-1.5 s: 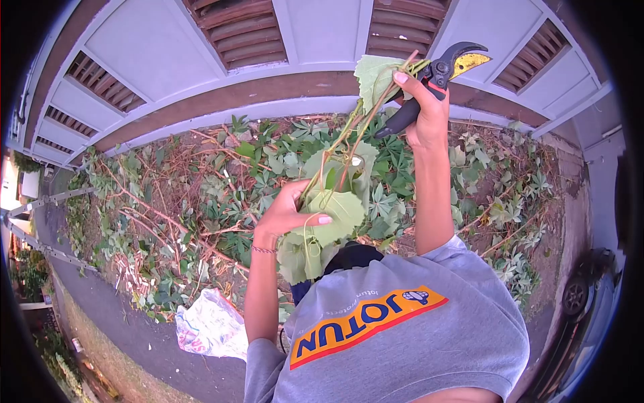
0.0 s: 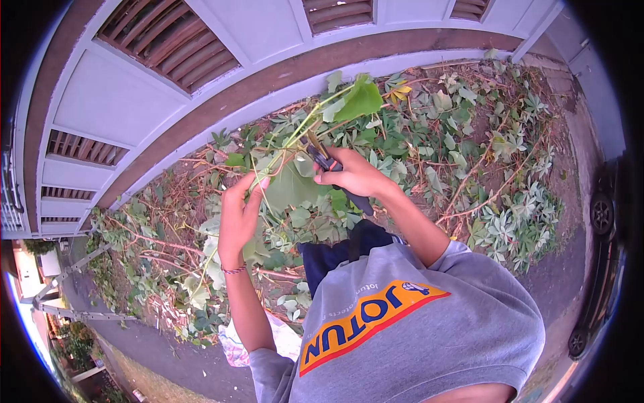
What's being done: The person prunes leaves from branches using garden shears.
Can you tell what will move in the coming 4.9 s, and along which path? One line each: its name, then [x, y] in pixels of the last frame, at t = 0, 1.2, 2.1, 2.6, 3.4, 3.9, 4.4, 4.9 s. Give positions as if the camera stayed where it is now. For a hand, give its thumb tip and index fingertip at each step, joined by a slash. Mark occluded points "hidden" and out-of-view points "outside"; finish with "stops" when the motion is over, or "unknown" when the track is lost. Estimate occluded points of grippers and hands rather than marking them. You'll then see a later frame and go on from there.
black and yellow pruning shears: [327, 164] [330, 203] [313, 192] [328, 161] [310, 200] [325, 195] [347, 184] [338, 192]
bunch of leafy vine stems: [287, 166] [254, 179] [289, 203] [271, 216] [283, 203] [293, 230] [308, 220] [249, 196]
left hand: [266, 183]/[266, 176] [241, 186]/[244, 198] [286, 198]/[282, 208] [267, 193]/[271, 207] [288, 209]/[277, 197] [294, 237]/[280, 210] [309, 237]/[313, 241] [247, 203]/[259, 218]
right hand: [317, 180]/[321, 170] [324, 219]/[339, 216] [305, 207]/[321, 197] [315, 163]/[322, 168] [307, 215]/[318, 205] [325, 210]/[327, 209] [342, 197]/[346, 195] [337, 206]/[339, 194]

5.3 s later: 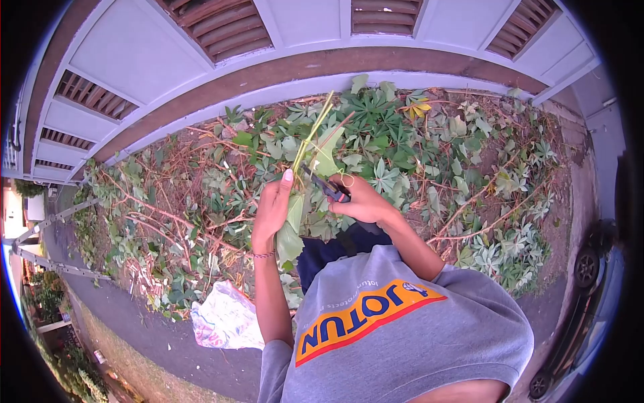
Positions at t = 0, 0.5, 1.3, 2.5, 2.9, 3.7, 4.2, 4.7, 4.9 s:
black and yellow pruning shears: [335, 191] [346, 184] [340, 187] [308, 200] [301, 155] [289, 189] [284, 202] [295, 189] [298, 185]
bunch of leafy vine stems: [304, 171] [308, 172] [314, 184] [242, 149] [227, 169] [224, 179] [225, 190] [231, 149] [246, 148]
left hand: [287, 172]/[291, 194] [291, 170]/[299, 193] [314, 174]/[298, 197] [171, 170]/[179, 151] [146, 176]/[160, 147] [148, 190]/[165, 157] [141, 197]/[158, 163] [179, 168]/[189, 138] [230, 167]/[224, 148]
right hand: [333, 205]/[331, 195] [341, 199]/[345, 190] [334, 198]/[343, 194] [302, 220]/[303, 203] [279, 177]/[291, 140] [291, 196]/[277, 168] [285, 217]/[272, 186] [280, 200]/[277, 186] [281, 201]/[270, 178]

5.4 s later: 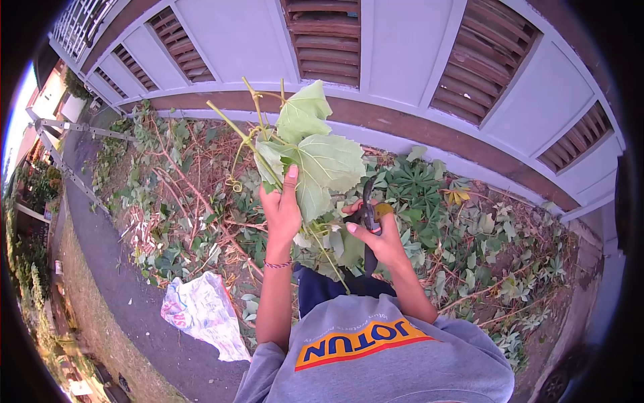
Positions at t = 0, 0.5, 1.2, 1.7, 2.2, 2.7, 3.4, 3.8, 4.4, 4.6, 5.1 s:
black and yellow pruning shears: [369, 218] [371, 232] [370, 226] [371, 231] [371, 222] [417, 205] [393, 245] [384, 230] [387, 220] [394, 218] [426, 203]
bunch of leafy vine stems: [302, 161] [337, 181] [351, 195] [347, 210] [300, 209] [351, 212] [361, 201] [370, 209] [368, 212] [367, 215] [335, 238]
left hand: [289, 167]/[293, 163] [330, 179]/[322, 157] [330, 212]/[348, 188] [346, 227]/[350, 215] [347, 209]/[348, 200] [357, 201]/[344, 199] [356, 179]/[348, 178] [370, 190]/[368, 185] [369, 198]/[368, 195] [369, 194]/[365, 191] [326, 211]/[317, 222]
right hand: [348, 227]/[354, 210] [355, 238]/[363, 222] [354, 236]/[373, 237] [353, 237]/[364, 238] [350, 221]/[364, 230] [416, 189]/[411, 193] [383, 252]/[386, 251] [372, 229]/[380, 223] [372, 221]/[382, 231] [380, 219]/[385, 234] [424, 189]/[415, 201]

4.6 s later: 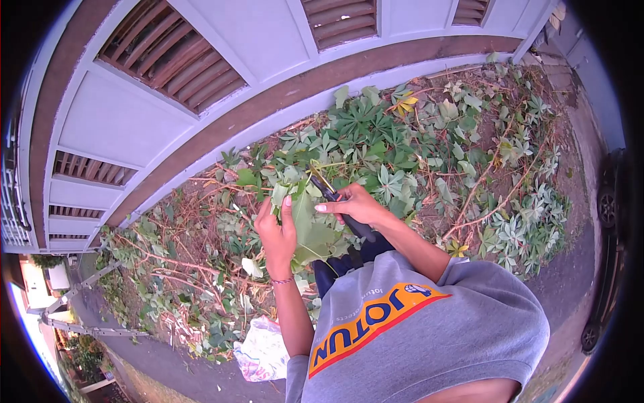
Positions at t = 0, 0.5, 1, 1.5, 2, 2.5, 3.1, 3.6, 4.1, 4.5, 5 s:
black and yellow pruning shears: [333, 196] [358, 155] [359, 210] [351, 222] [301, 242] [293, 229] [318, 195] [318, 204] [301, 215] [349, 248] [337, 220]
bunch of leafy vine stems: [302, 217] [296, 249] [272, 258] [269, 239] [261, 240] [262, 230] [290, 180] [288, 183] [273, 200] [241, 214] [275, 181]
left hand: [288, 199]/[285, 196] [270, 235]/[272, 247] [253, 241]/[248, 237] [258, 231]/[247, 227] [244, 239]/[238, 229] [260, 235]/[243, 217] [317, 235]/[294, 213] [306, 236]/[297, 222] [301, 232]/[291, 230] [251, 235]/[255, 242] [266, 208]/[265, 216]
right hand: [319, 209]/[337, 215] [345, 145]/[347, 161] [350, 218]/[357, 216] [343, 241]/[331, 207] [293, 268]/[293, 248] [280, 245]/[273, 229] [299, 196]/[293, 185] [296, 211]/[290, 197] [285, 230]/[289, 212] [337, 259]/[332, 248] [336, 241]/[335, 223]

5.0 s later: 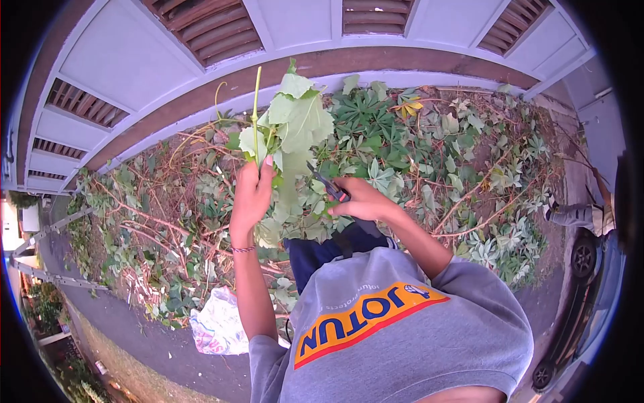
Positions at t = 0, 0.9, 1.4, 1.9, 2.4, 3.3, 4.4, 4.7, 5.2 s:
black and yellow pruning shears: [336, 191] [330, 144] [368, 153] [347, 199] [326, 160] [320, 210] [350, 220] [378, 224] [389, 199]
bunch of leafy vine stems: [285, 136] [306, 127] [290, 136] [292, 145] [290, 146] [257, 161] [274, 133] [286, 146] [366, 167]
left hand: [269, 161]/[264, 171] [309, 129]/[295, 143] [282, 125]/[294, 128] [282, 135]/[290, 127] [288, 161]/[299, 151] [230, 149]/[230, 140] [246, 138]/[240, 131] [256, 152]/[254, 150] [368, 188]/[359, 187]
right hand: [332, 212]/[333, 195] [312, 150]/[329, 160] [356, 146]/[353, 158] [338, 211]/[345, 210] [316, 156]/[308, 169] [316, 202]/[300, 221] [341, 236]/[335, 233] [369, 234]/[361, 229] [371, 205]/[380, 193]

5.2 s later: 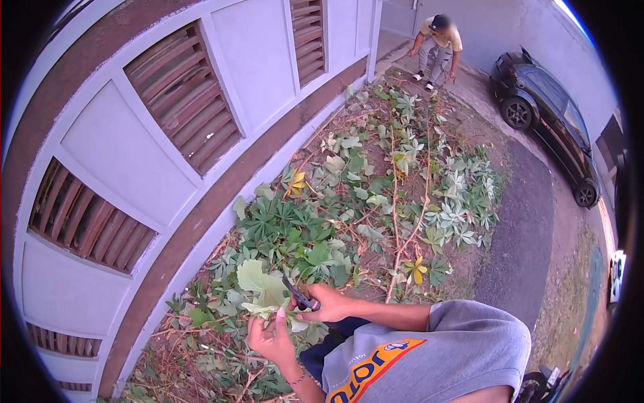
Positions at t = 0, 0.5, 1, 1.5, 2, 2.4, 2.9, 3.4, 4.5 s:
black and yellow pruning shears: [306, 301] [293, 313] [282, 290] [269, 274] [275, 313] [258, 305] [252, 280] [255, 324] [238, 261]
bunch of leafy vine stems: [268, 300] [265, 313] [256, 286] [260, 291] [214, 291] [238, 306] [212, 307] [163, 319] [143, 319]
left hand: [281, 312]/[275, 316] [262, 321]/[257, 325] [290, 319]/[275, 309] [267, 316]/[271, 311] [221, 319]/[215, 309] [238, 317]/[234, 313] [214, 313]/[207, 305] [169, 320]/[160, 313] [139, 314]/[135, 320]
right hand: [297, 316]/[296, 303] [288, 329]/[286, 322] [271, 306]/[272, 300] [259, 294]/[257, 288] [272, 327]/[281, 319] [257, 323]/[268, 313] [241, 293]/[252, 293] [259, 339]/[264, 323] [232, 278]/[244, 267]

